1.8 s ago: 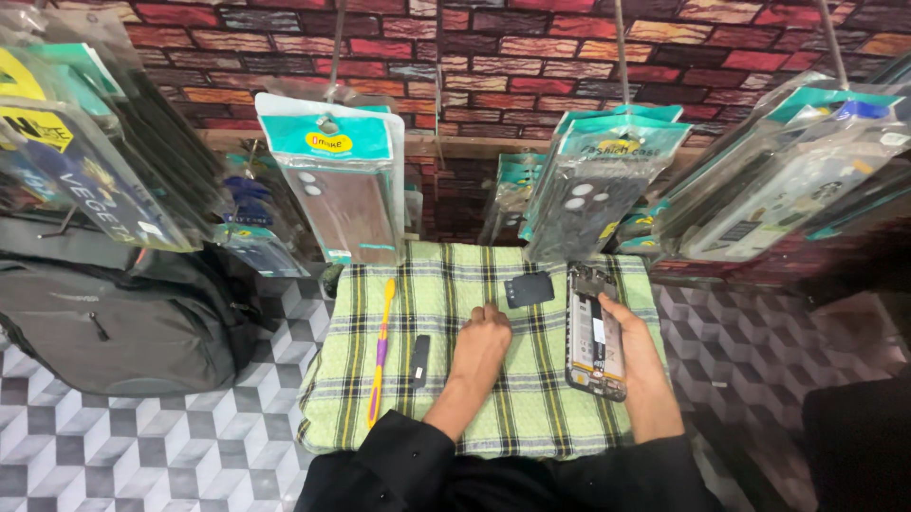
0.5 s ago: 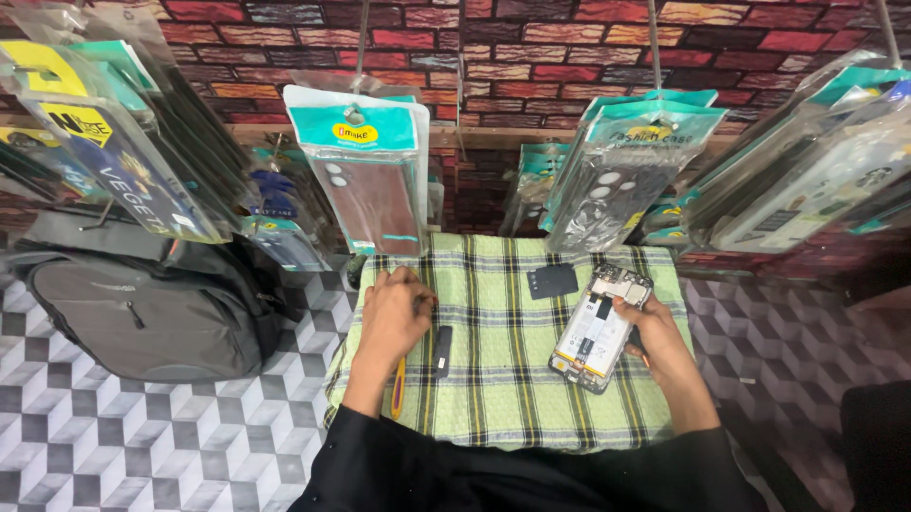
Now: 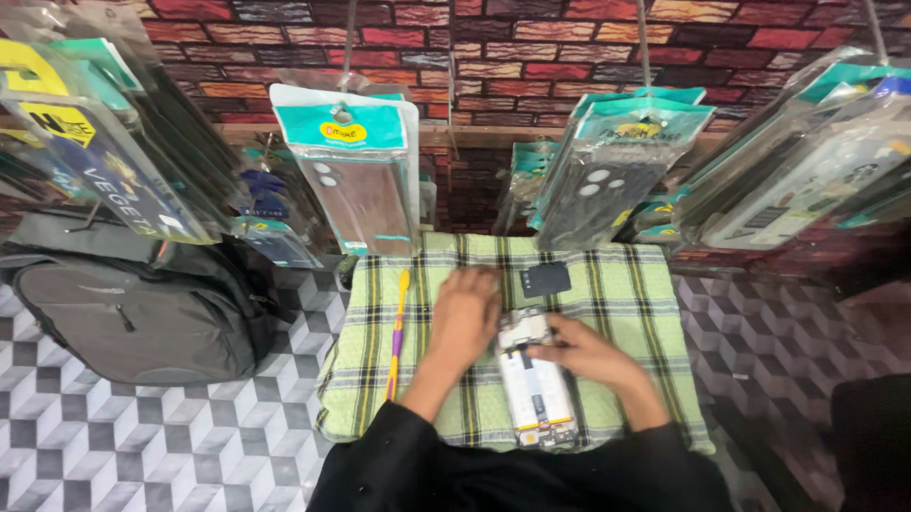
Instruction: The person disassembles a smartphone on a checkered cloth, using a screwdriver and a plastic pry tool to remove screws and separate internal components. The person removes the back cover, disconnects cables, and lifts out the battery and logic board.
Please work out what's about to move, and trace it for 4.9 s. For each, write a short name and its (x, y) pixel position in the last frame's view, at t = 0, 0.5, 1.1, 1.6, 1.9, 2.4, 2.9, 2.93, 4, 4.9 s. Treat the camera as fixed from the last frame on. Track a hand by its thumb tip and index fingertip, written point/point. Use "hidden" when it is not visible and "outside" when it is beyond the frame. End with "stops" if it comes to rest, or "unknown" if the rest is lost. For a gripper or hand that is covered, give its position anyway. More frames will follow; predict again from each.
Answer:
black rectangular cover plate: (545, 279) (545, 279) (537, 285) (538, 292) (533, 297) (524, 308) (522, 318) (522, 319) (526, 300) (524, 292)
black and orange screwdriver: hidden (559, 322) (582, 282) (563, 294) (556, 298) (543, 310) (536, 303) (536, 303) (574, 281) (562, 275)
left hand: (493, 301)/(496, 276) (518, 324)/(513, 283) (515, 322)/(511, 293) (506, 309)/(513, 285) (509, 310)/(510, 277) (510, 301)/(515, 284) (508, 310)/(515, 288) (508, 310)/(515, 287) (507, 318)/(509, 291) (513, 302)/(519, 301)
right hand: (528, 354)/(526, 332) (539, 362)/(564, 333) (560, 288)/(560, 267) (548, 305)/(550, 293) (548, 312)/(544, 296) (542, 324)/(532, 300) (527, 307)/(528, 300) (526, 307)/(528, 300) (593, 259)/(580, 262) (562, 274)/(558, 263)

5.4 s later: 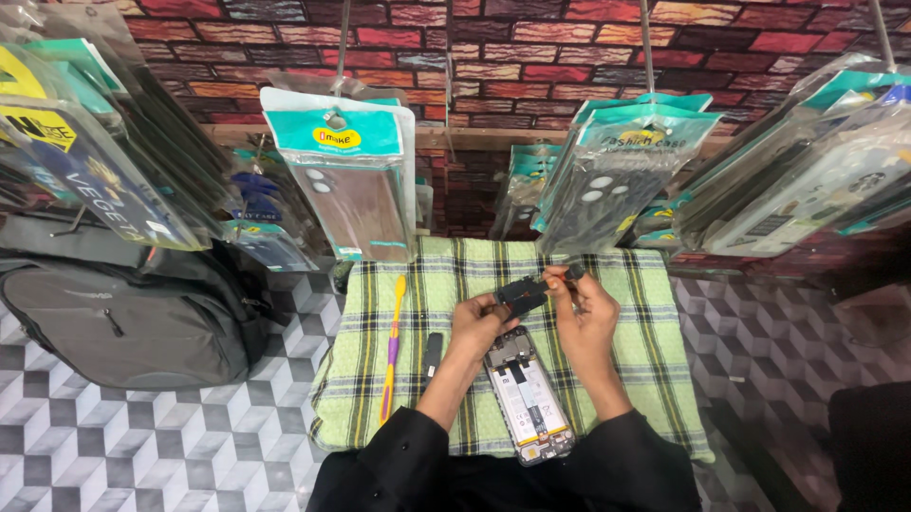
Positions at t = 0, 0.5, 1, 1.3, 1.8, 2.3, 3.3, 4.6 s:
left hand: (509, 307)/(515, 305) (509, 309)/(515, 306) (509, 312)/(511, 284) (507, 309)/(510, 284) (510, 303)/(509, 303) (506, 299)/(508, 295) (500, 305)/(506, 291) (511, 314)/(514, 288)
right hand: (553, 280)/(551, 268) (549, 284)/(570, 258) (550, 282)/(583, 263) (552, 284)/(579, 263) (555, 284)/(587, 268) (562, 282)/(596, 263) (553, 283)/(544, 270) (532, 312)/(544, 270)

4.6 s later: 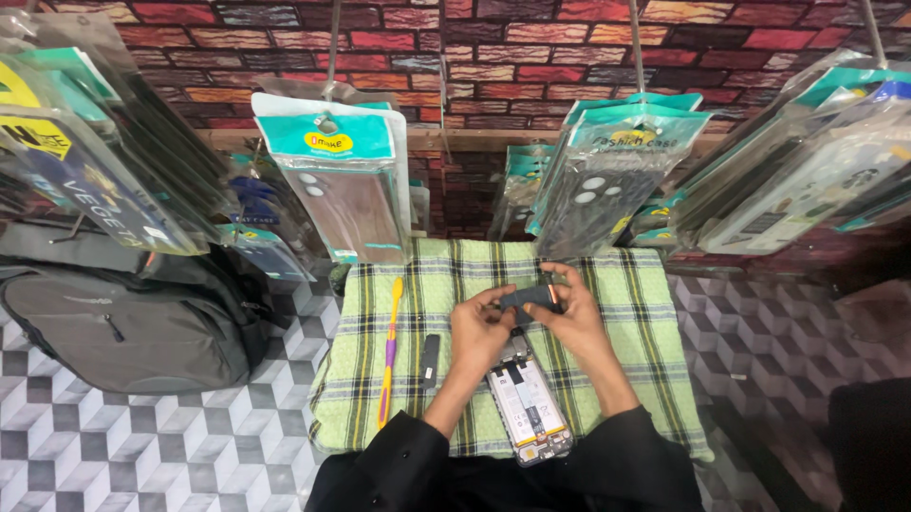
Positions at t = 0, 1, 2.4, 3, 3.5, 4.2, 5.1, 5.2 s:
black rectangular cover plate: (525, 299) (513, 305) (508, 304) (507, 304) (507, 304) (505, 305) (522, 299) (520, 299)
left hand: (510, 314)/(512, 288) (499, 316)/(499, 292) (497, 310)/(496, 289) (496, 310)/(495, 289) (496, 310)/(495, 289) (491, 311)/(495, 288) (508, 310)/(511, 285) (506, 308)/(503, 281)
right hand: (531, 312)/(543, 270) (551, 285)/(577, 278) (527, 307)/(589, 275) (527, 307)/(586, 276) (527, 309)/(584, 276) (529, 301)/(589, 273) (520, 304)/(535, 282) (523, 303)/(533, 275)

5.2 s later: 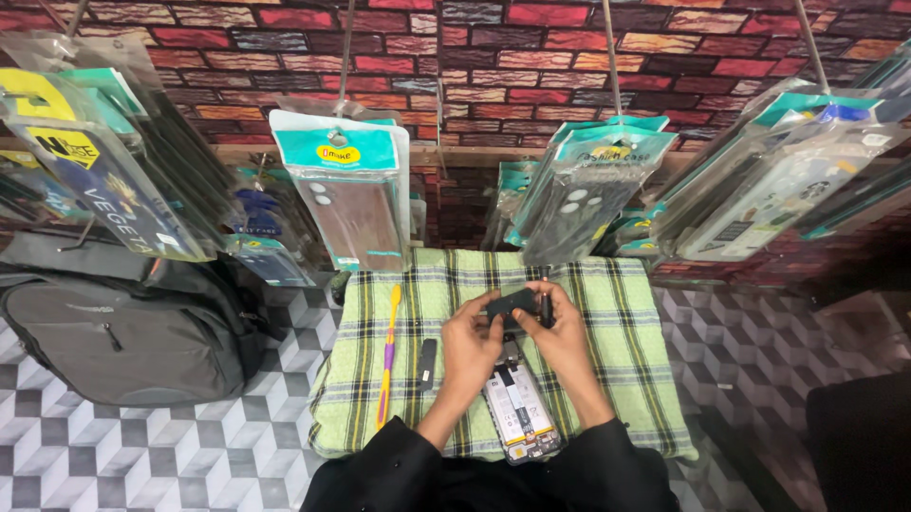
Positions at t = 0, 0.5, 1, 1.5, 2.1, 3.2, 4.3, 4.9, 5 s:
black rectangular cover plate: (512, 309) (515, 312) (517, 313) (523, 321) (530, 317) (508, 293) (517, 289) stops
black and orange screwdriver: (547, 303) (539, 303) (541, 307) (537, 307) (545, 300) (531, 292) (537, 291) (525, 336) (523, 343)
left hand: (499, 318)/(496, 291) (499, 307)/(498, 301) (503, 323)/(501, 315) (501, 352)/(509, 336) (508, 359)/(514, 324) (494, 313)/(494, 303) (493, 321)/(498, 309) (489, 333)/(506, 306) (488, 336)/(507, 307)
right hand: (515, 313)/(525, 286) (518, 305)/(512, 293) (523, 305)/(517, 292) (519, 314)/(511, 305) (527, 307)/(525, 290) (506, 305)/(513, 297) stops

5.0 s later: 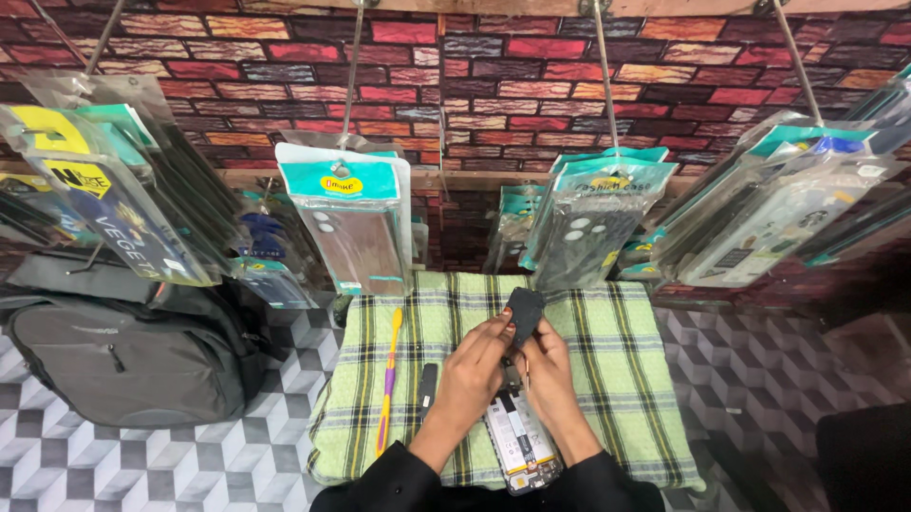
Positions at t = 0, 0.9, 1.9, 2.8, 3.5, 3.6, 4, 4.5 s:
black rectangular cover plate: (522, 314) (519, 316) (508, 316) (498, 325) (495, 344) stops
black and orange screwdriver: (525, 366) (523, 364) (540, 316) (532, 327) (522, 317) (532, 315) (524, 319) (516, 322)
left hand: (490, 358)/(509, 329) (487, 354)/(502, 329) (492, 331)/(491, 315) (483, 333)/(481, 315) (478, 342)/(476, 325) stops
right hand: (520, 332)/(515, 312) (517, 331)/(508, 314) (510, 328)/(516, 318) (522, 327)/(518, 311) (517, 324)/(538, 288) (527, 321)/(552, 285) (516, 332)/(549, 296) (505, 332)/(538, 297)

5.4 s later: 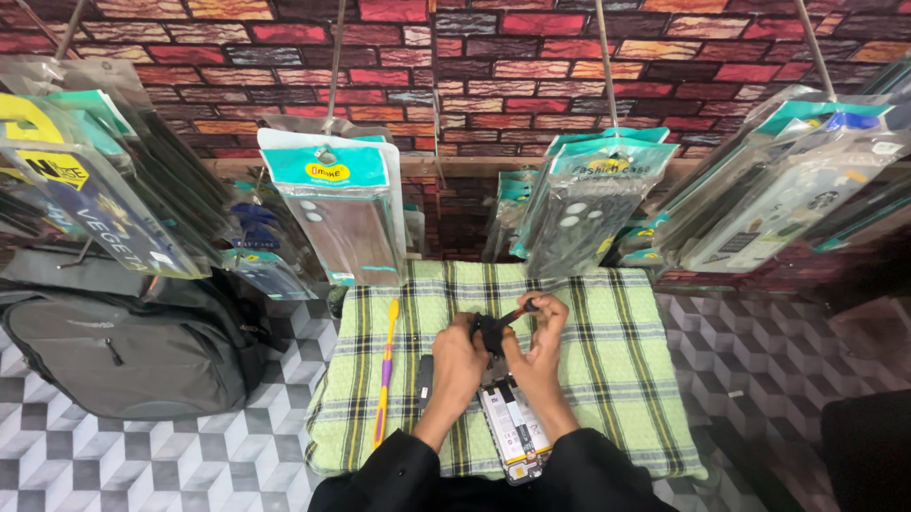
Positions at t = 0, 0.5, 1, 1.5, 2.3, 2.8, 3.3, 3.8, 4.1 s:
black rectangular cover plate: (490, 333) (490, 334) (496, 336) (497, 336) (502, 321) (509, 317) (511, 316) (514, 313) (490, 308)
black and orange screwdriver: (514, 314) (515, 316) (515, 312) (515, 309) (531, 323) (534, 351) (532, 353) (530, 353) (537, 322)
left hand: (476, 331)/(473, 317) (475, 333)/(472, 316) (476, 332)/(472, 316) (476, 331)/(473, 316) (481, 344)/(488, 336) (491, 349)/(501, 340) (492, 348)/(497, 341) (499, 338)/(500, 328) (479, 316)/(476, 305)
right hand: (509, 331)/(534, 304) (497, 326)/(534, 308) (516, 324)/(540, 296) (517, 315)/(540, 288) (526, 327)/(534, 305) (518, 318)/(529, 299) (517, 325)/(524, 295) (524, 310)/(522, 298) (537, 318)/(552, 280)

